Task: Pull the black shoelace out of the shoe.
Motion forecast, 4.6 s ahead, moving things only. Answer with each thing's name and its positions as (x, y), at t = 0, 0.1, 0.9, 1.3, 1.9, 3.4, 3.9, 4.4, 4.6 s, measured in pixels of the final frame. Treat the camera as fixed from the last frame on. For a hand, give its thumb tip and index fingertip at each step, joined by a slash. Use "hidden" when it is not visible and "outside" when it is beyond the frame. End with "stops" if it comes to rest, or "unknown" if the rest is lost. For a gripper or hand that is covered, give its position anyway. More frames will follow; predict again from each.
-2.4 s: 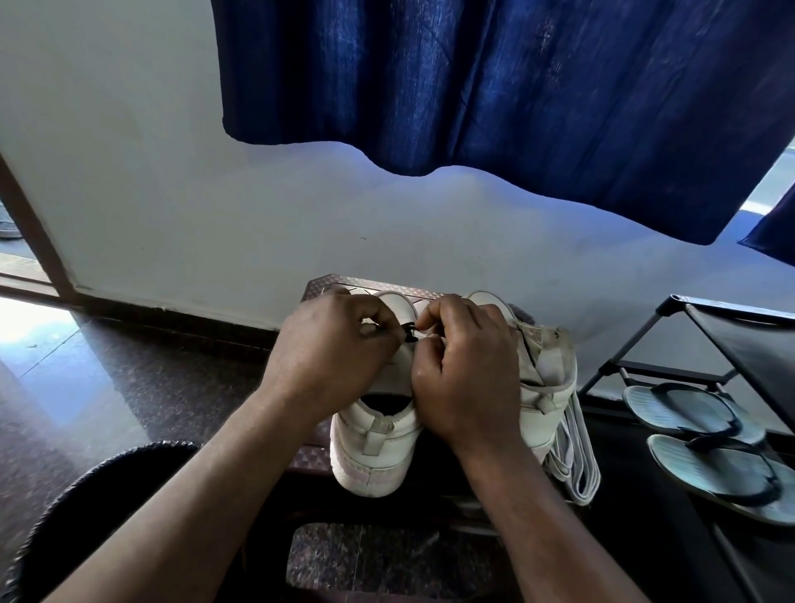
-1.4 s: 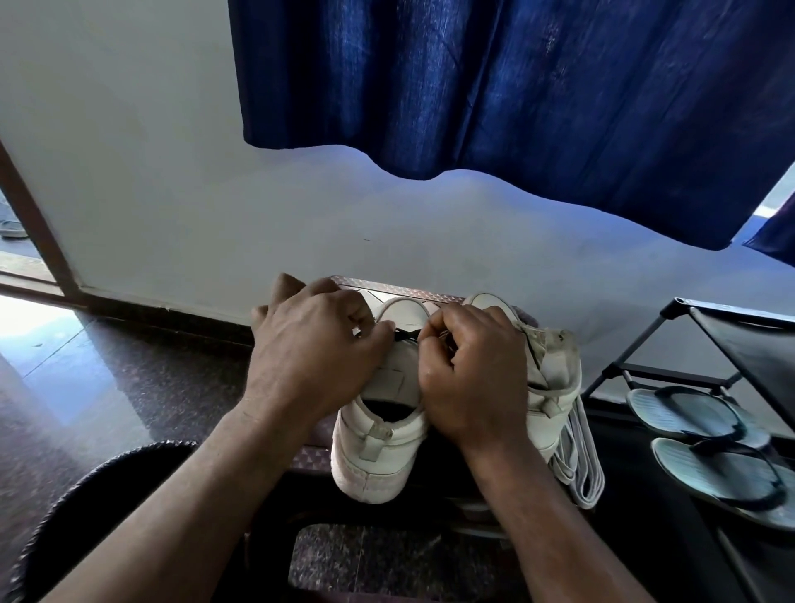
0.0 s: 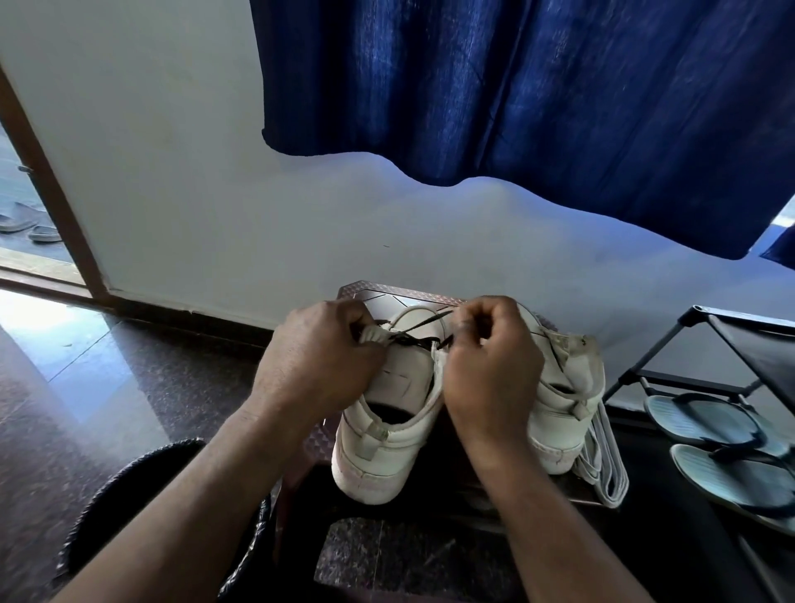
white sneaker: (391, 407) (392, 406) (385, 410) (389, 409) (390, 409) (391, 407) (386, 426) (394, 412) (393, 404)
black shoelace: (420, 331) (422, 332) (403, 337) (409, 342) (435, 314) (439, 342) (408, 350) (415, 339) (415, 333)
left hand: (375, 344)/(367, 348) (375, 345)/(367, 347) (381, 340)/(360, 352) (378, 343)/(371, 349) (376, 345)/(354, 351) (377, 342)/(378, 332) (403, 345)/(413, 354) (403, 341)/(409, 339) (405, 328)/(398, 328)
right hand: (462, 313)/(458, 317) (472, 314)/(467, 316) (404, 332)/(411, 340) (422, 320)/(418, 329) (513, 270)/(492, 290) (484, 275)/(476, 308) (420, 340)/(431, 336) (449, 349)/(451, 343) (438, 349)/(445, 342)

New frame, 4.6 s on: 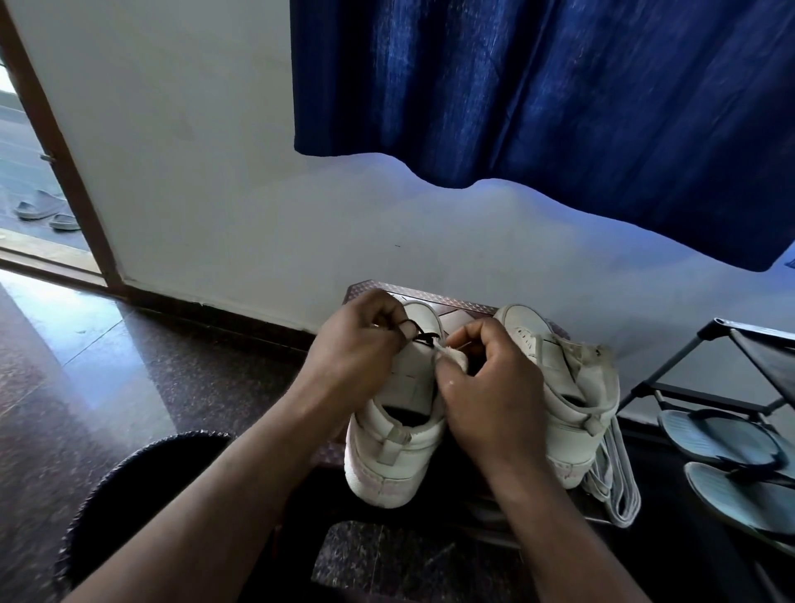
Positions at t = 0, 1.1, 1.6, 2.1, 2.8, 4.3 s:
black shoelace: (422, 336) (400, 332) (412, 335) (398, 335) (422, 332) (342, 313)
left hand: (413, 330)/(406, 330) (365, 304)/(356, 318) (396, 310)/(366, 334) (389, 245)/(371, 272) (402, 299)/(405, 312) (335, 266)/(338, 270)

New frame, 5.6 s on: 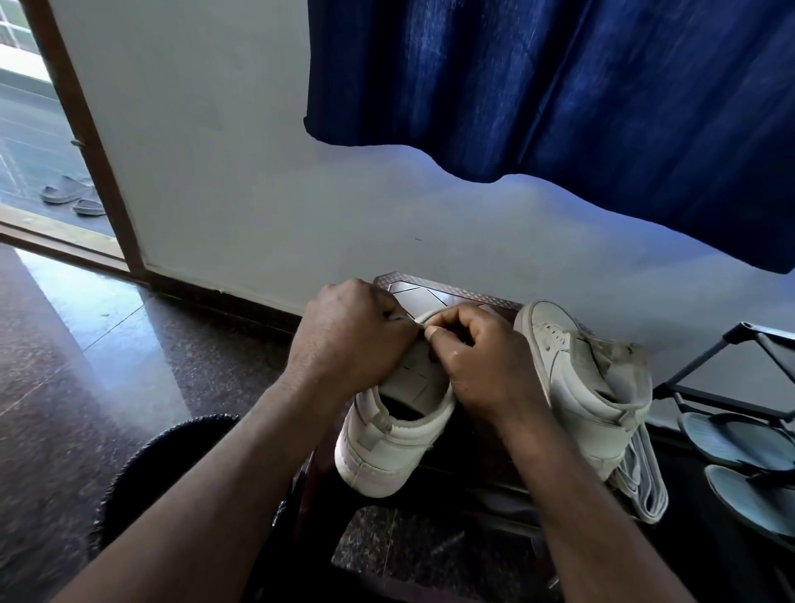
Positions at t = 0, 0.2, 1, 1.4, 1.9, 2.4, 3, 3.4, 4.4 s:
white sneaker: (400, 405) (404, 405) (406, 403) (405, 404) (408, 403) (405, 404) (407, 404) (411, 403) (434, 401)
black shoelace: (420, 326) (422, 327) (424, 331) (445, 336) (474, 313) (427, 335) (431, 336) (492, 337) (457, 315)
left hand: (405, 320)/(391, 337) (410, 316)/(403, 327) (404, 316)/(397, 325) (404, 318)/(391, 328) (404, 320)/(385, 331) (410, 317)/(396, 329) (407, 321)/(398, 330) (405, 321)/(402, 329) (426, 296)/(429, 298)
right hand: (433, 327)/(429, 332) (430, 332)/(439, 347) (433, 323)/(431, 346) (450, 310)/(466, 316) (535, 272)/(528, 293) (431, 334)/(438, 351) (438, 325)/(436, 345) (539, 283)/(540, 311) (488, 363)/(494, 349)

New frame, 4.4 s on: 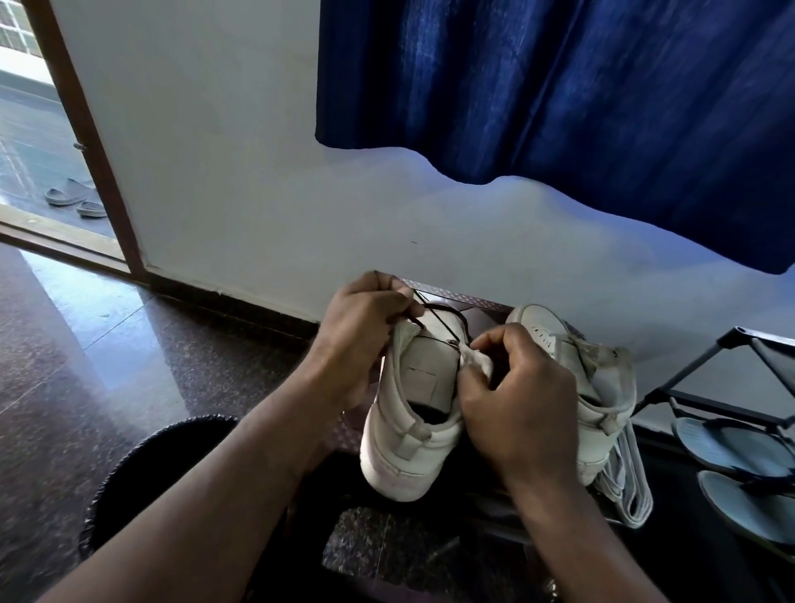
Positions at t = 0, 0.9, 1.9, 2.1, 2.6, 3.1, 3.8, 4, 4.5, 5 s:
white sneaker: (416, 403) (426, 410) (429, 403) (431, 404) (428, 411) (431, 402) (433, 410) stops
black shoelace: (441, 317) (456, 322) (449, 325) (455, 333) (449, 341) (416, 310) (441, 306) (436, 315) (496, 314) (432, 303)
left hand: (411, 298)/(413, 300) (457, 335)/(439, 328) (430, 288)/(438, 292) (454, 313)/(440, 312) (453, 342)/(448, 320) (441, 278)/(425, 286) (529, 211)/(479, 270) (472, 219)/(449, 243) (475, 276)/(450, 312) (366, 211)/(401, 230)
right hand: (471, 365)/(477, 351) (472, 363)/(479, 352) (475, 365)/(478, 350) (472, 363)/(476, 349) (465, 356)/(475, 347) (473, 365)/(474, 350) (423, 337)/(422, 321) (462, 323)/(450, 320) (540, 301)/(529, 282) (510, 305)/(517, 314)

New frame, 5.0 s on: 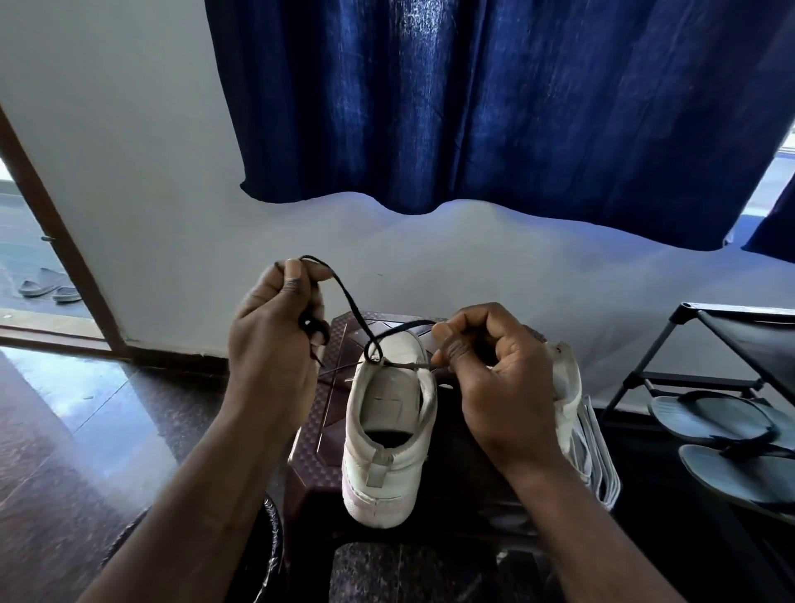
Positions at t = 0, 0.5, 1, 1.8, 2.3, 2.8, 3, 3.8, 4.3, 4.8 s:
black shoelace: (370, 336) (424, 328) (348, 312) (322, 330) (351, 320) (395, 353) (370, 329) (374, 342) (289, 388) (61, 474)
left hand: (299, 264)/(331, 276) (448, 351)/(445, 355) (347, 271)/(337, 286) (299, 243)/(310, 272) (311, 246)/(350, 284) (401, 317)/(388, 342) (361, 273)/(374, 312) (365, 292)/(406, 297) (276, 337)/(297, 367) (53, 420)/(119, 432)
right hand: (440, 325)/(448, 332) (462, 311)/(464, 316) (405, 348)/(412, 350) (395, 360)/(392, 369) (399, 357)/(396, 376) (438, 325)/(424, 367) (441, 327)/(438, 370) (373, 373)/(381, 336) (301, 426)/(272, 414) (60, 438)/(68, 424)

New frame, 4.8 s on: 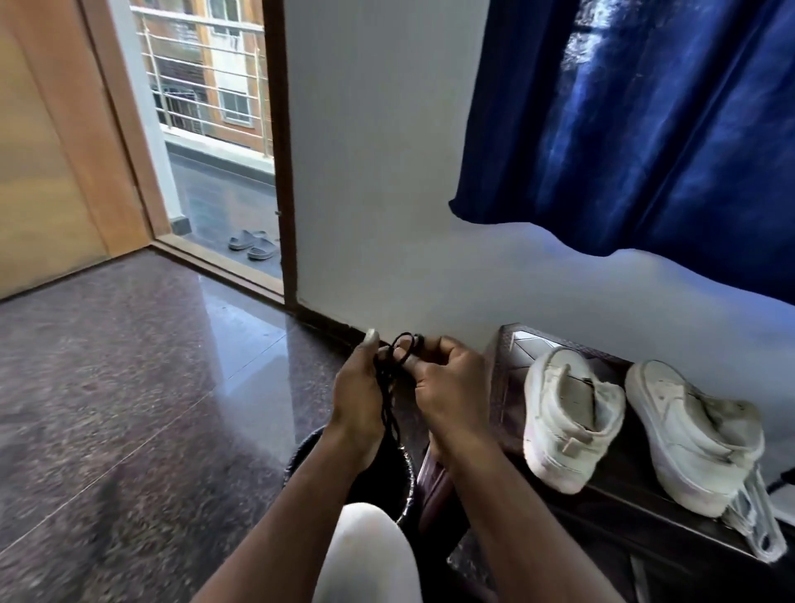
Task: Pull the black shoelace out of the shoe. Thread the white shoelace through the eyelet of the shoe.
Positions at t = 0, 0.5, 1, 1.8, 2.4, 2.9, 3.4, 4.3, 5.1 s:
white sneaker: (570, 419) (570, 419) (570, 419) (577, 440) (581, 377) (564, 387) stops
white sneaker: (693, 435) (693, 435) (693, 435) (644, 389) (636, 434) (630, 461) (629, 463) (667, 463) (702, 462)
black shoelace: (390, 373) (363, 408) (363, 434) hidden hidden hidden hidden hidden hidden
white shoelace: (763, 520) (763, 520) (763, 520) (763, 520) (763, 520) (763, 520) (785, 514) outside outside
left hand: (387, 341)/(424, 359) (360, 408)/(369, 398) (350, 425)/(361, 415) (640, 406)/(611, 395) (578, 398)/(591, 372) (746, 397)/(676, 420) (708, 411)/(669, 419) (702, 414)/(680, 426) (736, 349)/(741, 374)
right hand: (393, 352)/(399, 345) (377, 411)/(366, 408) (373, 429)/(366, 427) (663, 383)/(671, 380) (648, 448)/(665, 445) (779, 475)/(785, 489) (770, 486)/(772, 493) outside (794, 442)/outside

